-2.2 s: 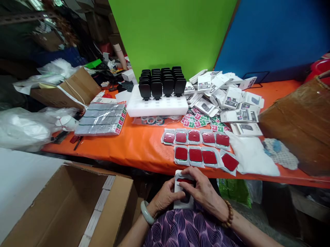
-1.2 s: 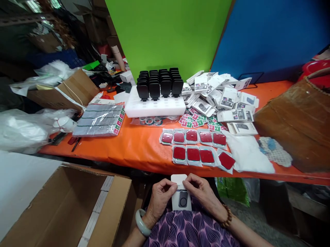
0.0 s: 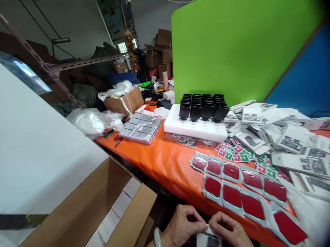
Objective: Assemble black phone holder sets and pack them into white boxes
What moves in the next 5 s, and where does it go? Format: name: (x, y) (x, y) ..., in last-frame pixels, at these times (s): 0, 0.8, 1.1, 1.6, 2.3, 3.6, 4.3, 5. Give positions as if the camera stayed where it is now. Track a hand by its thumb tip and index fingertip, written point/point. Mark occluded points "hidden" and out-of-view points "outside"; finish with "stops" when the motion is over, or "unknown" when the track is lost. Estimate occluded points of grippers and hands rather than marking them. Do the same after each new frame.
white product box: (209, 239) (211, 201) (170, 158) (162, 162) stops
white product box: (299, 165) (299, 165) (299, 165) (293, 156) (190, 194) (203, 213) (222, 240) (220, 241)
bagged red-backed holder plate: (212, 187) (212, 187) (212, 187) (212, 187) (212, 187) (242, 191) (232, 213) (224, 215)
left hand: (206, 228)/(206, 227) (206, 201)/(202, 180) (171, 161)/(170, 150) (181, 166)/(177, 155) (194, 186)/(192, 185) (211, 209)/(209, 198) outside/(237, 232) outside/(237, 242)

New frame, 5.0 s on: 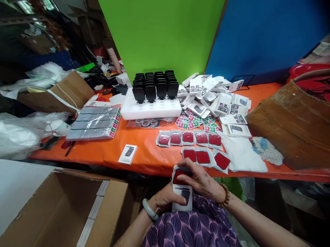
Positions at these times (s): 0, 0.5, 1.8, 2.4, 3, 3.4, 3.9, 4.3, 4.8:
white product box: (183, 196) (178, 189) (181, 200) (179, 196) (182, 199) (168, 164) (130, 151) (128, 155) (128, 155)
white product box: (237, 130) (237, 130) (237, 130) (237, 130) (237, 130) (237, 130) (237, 127) (218, 126) (151, 174)
left hand: (189, 205)/(193, 190) (188, 204)/(188, 186) (178, 188)/(176, 189) (177, 181)/(174, 182) (179, 188)/(178, 189) (169, 167)/(163, 151) (132, 152)/(128, 143) (163, 154)/(154, 141) (149, 163)/(153, 162)
right hand: (180, 176)/(178, 169) (179, 189)/(174, 189) (182, 189)/(181, 190) (177, 180)/(179, 183) (180, 187)/(180, 188) (182, 156)/(178, 152) (236, 131)/(229, 133) (218, 127)/(220, 131) (162, 140)/(161, 134)

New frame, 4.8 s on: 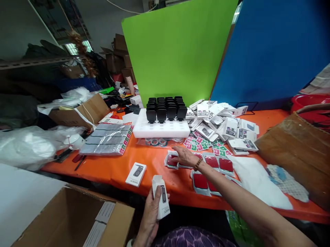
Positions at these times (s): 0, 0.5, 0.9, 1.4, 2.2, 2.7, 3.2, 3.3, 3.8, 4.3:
white product box: (161, 198) (152, 198) (163, 195) (172, 199) (190, 213) (197, 228) (197, 232) (197, 231) (191, 226) (197, 227)
bagged red-backed holder plate: (172, 161) (167, 172) (176, 182) (187, 189) (192, 186) (198, 200) (196, 206) (194, 209) hidden hidden
left hand: (160, 185)/(162, 184) (143, 186)/(152, 183) (154, 182)/(166, 183) (163, 183)/(176, 186) (181, 203)/(198, 205) outside/(209, 223) outside/(210, 230) outside/(209, 232) (191, 227)/(180, 207) (193, 225)/(188, 214)
right hand: (173, 161)/(171, 154) (167, 173)/(164, 163) (174, 178)/(176, 172) (186, 181)/(188, 178) (194, 183)/(194, 176) (196, 196)/(196, 190) (194, 203)/(192, 195) (193, 209)/(191, 200) (191, 223)/(188, 218) (201, 216)/(199, 219)

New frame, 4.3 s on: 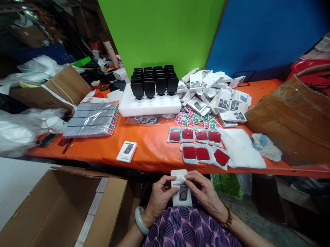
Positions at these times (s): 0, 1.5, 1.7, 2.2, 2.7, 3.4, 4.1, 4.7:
white product box: (181, 190) (181, 198) (181, 197) (179, 195) (168, 169) (143, 159) (123, 152) (123, 152)
white product box: (233, 117) (233, 117) (233, 117) (233, 117) (233, 117) (225, 116) (168, 173) (171, 173)
left hand: (179, 188)/(175, 181) (177, 186)/(176, 185) (177, 184)/(175, 183) (175, 183)/(174, 186) (172, 170)/(164, 154) unknown
right hand: (186, 181)/(184, 183) (181, 186)/(181, 189) (180, 184)/(181, 187) (178, 182)/(179, 185) (172, 160)/(170, 161) (226, 111)/(227, 115) (188, 152)/(186, 144) (182, 157)/(182, 149)

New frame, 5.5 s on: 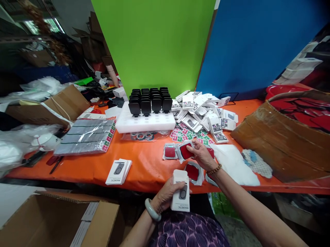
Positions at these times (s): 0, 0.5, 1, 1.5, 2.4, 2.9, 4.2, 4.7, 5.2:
white product box: (180, 192) (175, 203) (178, 212) (175, 204) (178, 214) (179, 217) hidden (172, 218) (176, 205)
bagged red-backed holder plate: (186, 151) (183, 173) (178, 188) hidden hidden hidden hidden hidden hidden
left hand: (186, 183)/(189, 180) (186, 200)/(187, 191) (185, 217)/(189, 200) (186, 227)/(186, 203) (177, 221)/(175, 205) (174, 207)/(175, 211) unknown
right hand: (186, 148)/(189, 145) (178, 170)/(175, 165) (177, 188)/(173, 181) (178, 210)/(170, 198) (184, 208)/(181, 201) (182, 205)/(183, 213) unknown

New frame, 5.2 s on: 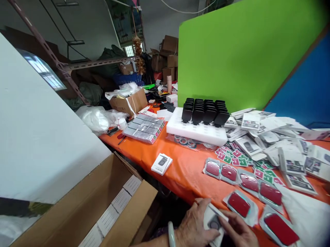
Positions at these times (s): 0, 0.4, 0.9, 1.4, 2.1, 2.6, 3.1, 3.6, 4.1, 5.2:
white product box: (214, 222) (179, 170) (161, 160) (162, 156) (164, 154) stops
white product box: (251, 121) (251, 121) (251, 121) (251, 121) (251, 121) (223, 154) (216, 207) (210, 203) (220, 196) (222, 209)
bagged red-backed holder plate: (239, 204) (239, 204) (239, 204) (239, 204) (239, 204) (239, 204) (239, 204) (240, 200) (231, 202) (234, 182)
left hand: (218, 238)/(211, 202) (182, 179)/(178, 157) (166, 154)/(162, 159) (166, 151)/(162, 154) (195, 176)/(189, 165) (207, 168)/(206, 165) (222, 214)/(221, 216) (208, 194)/(213, 206) (220, 186)/(226, 198) (216, 192)/(227, 205)

